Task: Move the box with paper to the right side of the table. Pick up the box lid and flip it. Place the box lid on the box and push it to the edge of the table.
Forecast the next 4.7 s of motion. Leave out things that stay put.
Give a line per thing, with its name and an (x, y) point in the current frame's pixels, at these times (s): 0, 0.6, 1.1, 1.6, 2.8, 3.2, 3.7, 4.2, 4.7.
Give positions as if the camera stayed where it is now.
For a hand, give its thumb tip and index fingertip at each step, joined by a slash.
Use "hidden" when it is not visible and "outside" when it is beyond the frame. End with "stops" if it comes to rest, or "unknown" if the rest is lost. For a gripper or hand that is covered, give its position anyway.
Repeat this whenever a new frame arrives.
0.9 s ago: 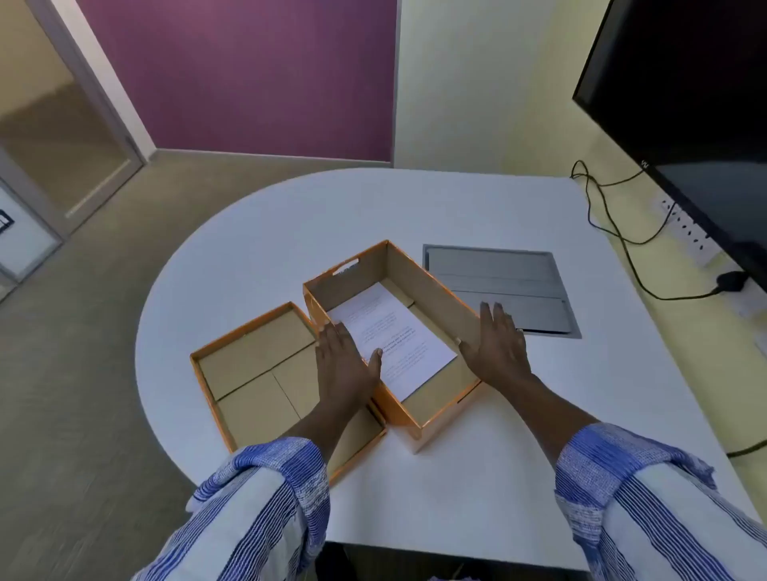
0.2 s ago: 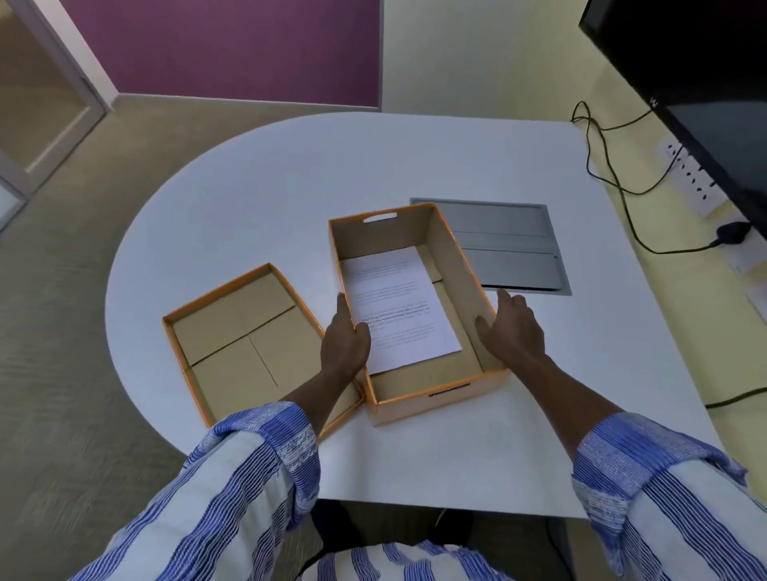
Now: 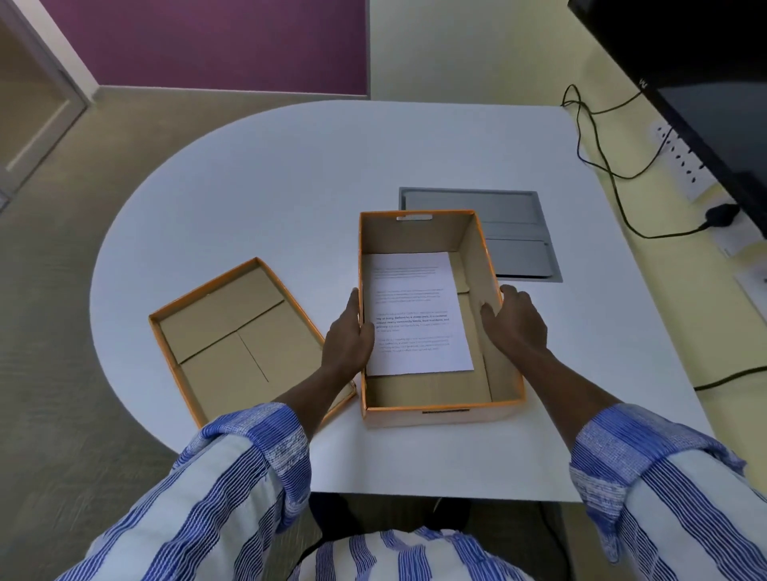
orange cardboard box with paper: (434, 316) (442, 333) (430, 336) stops
orange box lid: (246, 347) (246, 347) (246, 347) (234, 352) (180, 112) (200, 96) (371, 100) (476, 268) (466, 328)
left hand: (366, 318)/(356, 287) (374, 335)/(360, 306) (247, 364)/(215, 355) (207, 392)/(196, 396) (225, 105)/(250, 137) (292, 132)/(287, 137) (351, 122)/(344, 89) (398, 252)/(383, 246) (406, 307)/(379, 290)
right hand: (484, 305)/(504, 291) (498, 323)/(519, 309) (308, 316)/(315, 286) (296, 349)/(325, 337) (284, 164)/(290, 140) (297, 203)/(302, 149) (470, 145)/(499, 133) (538, 265)/(535, 272) (517, 325)/(522, 332)

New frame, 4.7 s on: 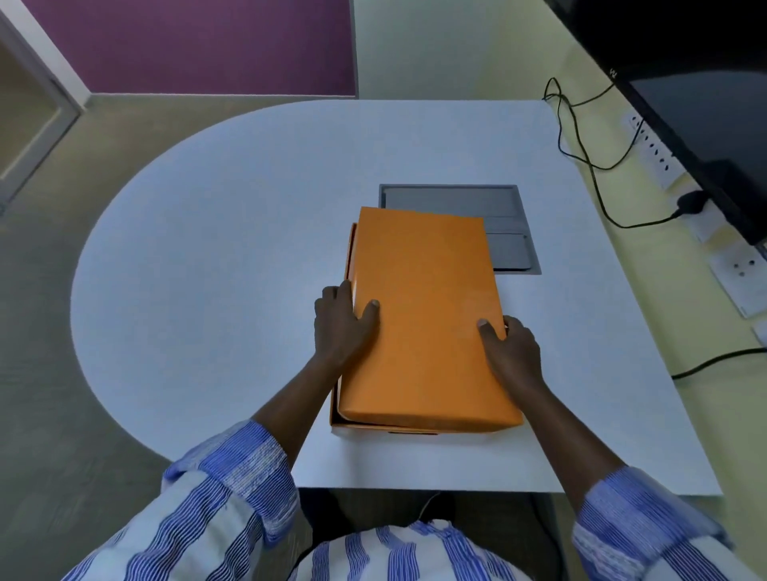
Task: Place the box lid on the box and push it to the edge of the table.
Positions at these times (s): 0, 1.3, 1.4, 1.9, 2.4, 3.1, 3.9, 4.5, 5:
orange cardboard box with paper: (413, 347) (413, 347) (413, 347) hidden hidden hidden hidden outside outside
orange box lid: (425, 317) (417, 325) (415, 325) (415, 321) (415, 325) (455, 329) (580, 341) (645, 342) (656, 343)
left hand: (374, 301)/(349, 285) (378, 358)/(327, 341) (377, 354)/(326, 337) (393, 278)/(360, 250) (394, 283)/(362, 251) (403, 291)/(402, 301) (510, 296)/(521, 306) (564, 293)/(573, 310) (575, 298)/(576, 310)
right hand: (484, 315)/(492, 323) (448, 361)/(494, 329) (447, 355)/(494, 325) (418, 276)/(453, 251) (420, 279)/(454, 251) (501, 301)/(516, 309) (556, 323)/(582, 291) (598, 333)/(617, 299) (611, 330)/(629, 303)

